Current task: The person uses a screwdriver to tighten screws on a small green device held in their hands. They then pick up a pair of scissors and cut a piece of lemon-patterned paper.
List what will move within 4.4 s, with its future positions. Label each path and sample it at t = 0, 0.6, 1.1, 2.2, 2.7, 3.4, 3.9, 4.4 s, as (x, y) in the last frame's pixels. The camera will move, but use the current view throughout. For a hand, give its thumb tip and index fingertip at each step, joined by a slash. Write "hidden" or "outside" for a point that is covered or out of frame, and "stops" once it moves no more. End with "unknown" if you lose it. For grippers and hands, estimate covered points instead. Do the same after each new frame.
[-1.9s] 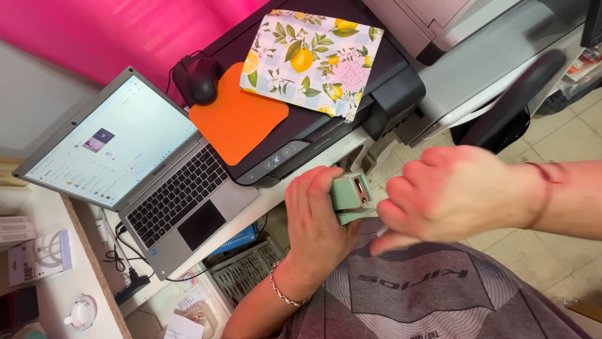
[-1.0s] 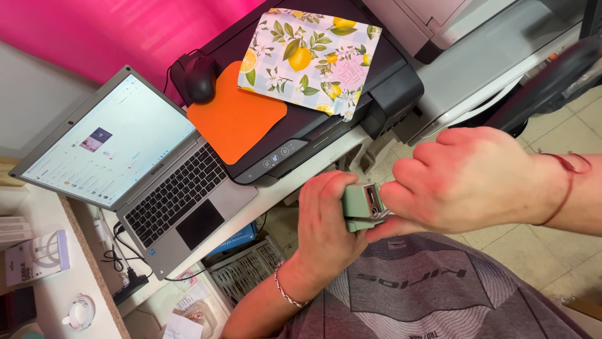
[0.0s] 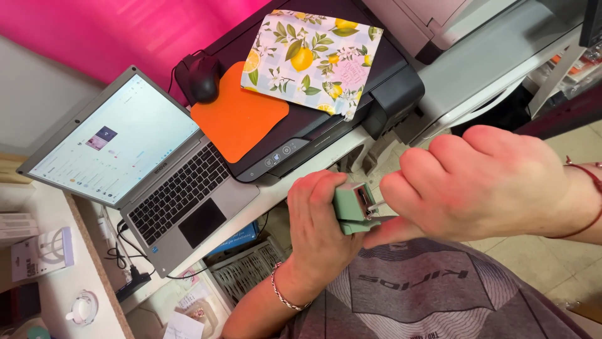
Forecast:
mint green stapler: (355, 207) (353, 191) (364, 206) (366, 206) (384, 226) (375, 223) (372, 234) (370, 209)
black-handled scissors: (550, 124) (540, 157) (518, 97) (526, 98) (491, 75) (473, 114) (451, 125) (515, 132)
left hand: (370, 204)/(339, 177) (359, 198)/(338, 169) (382, 217)/(350, 180) (392, 221)/(361, 181) (400, 244)/(392, 199) (384, 237)/(385, 199) (375, 251)/(397, 217) (381, 222)/(365, 183)
right hand: (361, 245)/(437, 192) (354, 218)/(422, 192) (379, 244)/(427, 187) (373, 236)/(434, 183) (404, 256)/(434, 193) (403, 241)/(384, 228) (399, 242)/(399, 228) (402, 219)/(398, 199)

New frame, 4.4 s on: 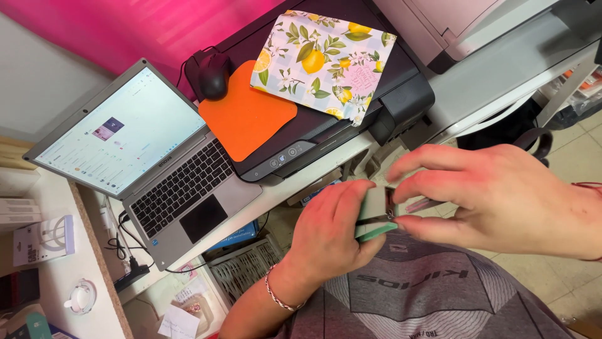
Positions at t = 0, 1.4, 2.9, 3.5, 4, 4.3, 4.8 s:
mint green stapler: (374, 212) (374, 207) (408, 210) (472, 243) (484, 230) (495, 229) (499, 225)
black-handled scissors: (527, 143) (443, 204) (582, 150) outside outside outside outside
left hand: (385, 226)/(371, 186) (387, 215)/(361, 181) (419, 226)/(400, 185) (477, 258)/(475, 218) (485, 245)/(492, 210) (497, 239)/(495, 204) (488, 225)/(488, 200)
right hand: (407, 224)/(403, 204) (406, 213)/(399, 199) (419, 239)/(471, 199) (505, 266)/(557, 229) (531, 254)/(547, 228) (531, 258)/(541, 239) (527, 242)/(531, 217)

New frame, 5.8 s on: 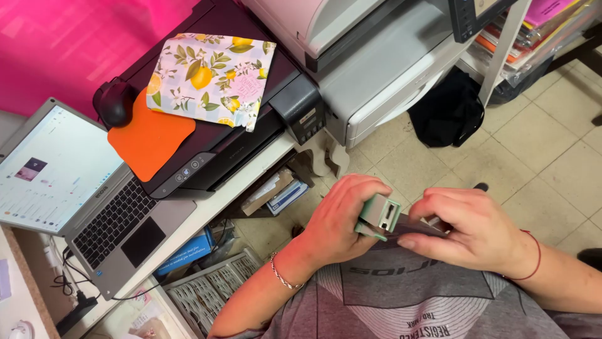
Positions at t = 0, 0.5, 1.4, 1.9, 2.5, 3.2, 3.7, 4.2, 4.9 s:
mint green stapler: (378, 216) (374, 221) (357, 243) (257, 271) (414, 175) (284, 195) (309, 242) (327, 218) (150, 201)
black-handled scissors: (440, 224) (440, 228) (431, 236) (439, 234) (468, 208) (453, 204) (477, 216) (473, 204) (313, 220)
left hand: (387, 226)/(388, 193) (386, 224)/(382, 192) (383, 241)/(375, 204) (226, 223)/(245, 262) (290, 184)/(334, 143) (329, 209)/(343, 172) (354, 260)/(355, 199) (360, 228)/(357, 197) (208, 191)/(188, 179)
right hand: (404, 243)/(417, 225) (402, 238)/(405, 225) (398, 247)/(402, 235) (402, 248)/(405, 229) (422, 209)/(422, 188) (414, 213)/(418, 204) (436, 212)/(441, 215) (436, 207)/(436, 200) (295, 181)/(287, 188)

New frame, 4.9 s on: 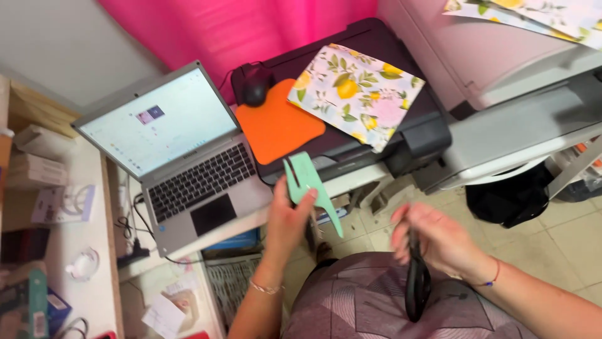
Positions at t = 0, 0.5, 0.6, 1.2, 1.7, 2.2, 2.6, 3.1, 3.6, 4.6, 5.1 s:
mint green stapler: (309, 190) (270, 129) stops
black-handled scissors: (415, 259) (381, 239) (394, 232) (441, 195) (464, 171) (543, 89) (534, 81) (592, 140) (442, 174) (419, 172) (412, 159)
lemon-patterned paper: (356, 95) (356, 95) (356, 95) (357, 95) (361, 72) (370, 135) (393, 93) (436, 102) (324, 74) (304, 59) (312, 67)
left hand: (320, 193)/(293, 174) (284, 128)/(272, 133) (280, 131)/(266, 134) (334, 132)/(346, 117) (347, 91)/(358, 81) (393, 91)/(412, 83) (418, 103)/(420, 94) (377, 161)/(376, 140) (317, 134)/(319, 121) (299, 121)/(298, 106) (304, 125)/(302, 120)
right hand: (409, 215)/(392, 217) (366, 262)/(355, 268) (379, 250)/(365, 249) (437, 229)/(424, 192) (473, 205)/(467, 167) (495, 138)/(510, 102) (463, 116)/(497, 89) (501, 160)/(537, 129) (445, 199)/(459, 165) (417, 214)/(420, 192) (406, 206)/(413, 188)

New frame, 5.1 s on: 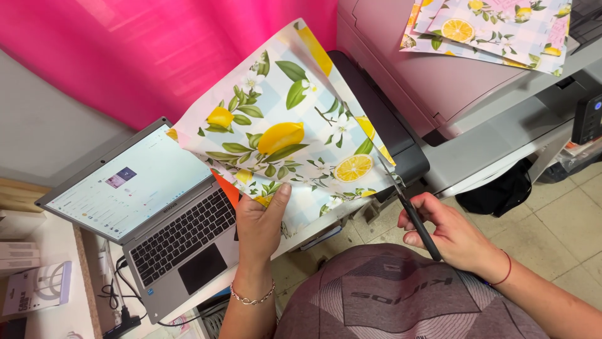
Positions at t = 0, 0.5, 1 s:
lemon-patterned paper: (285, 132) (286, 127) (304, 141)
left hand: (286, 183)/(284, 175) (288, 181)/(284, 169) (302, 194)/(302, 177)

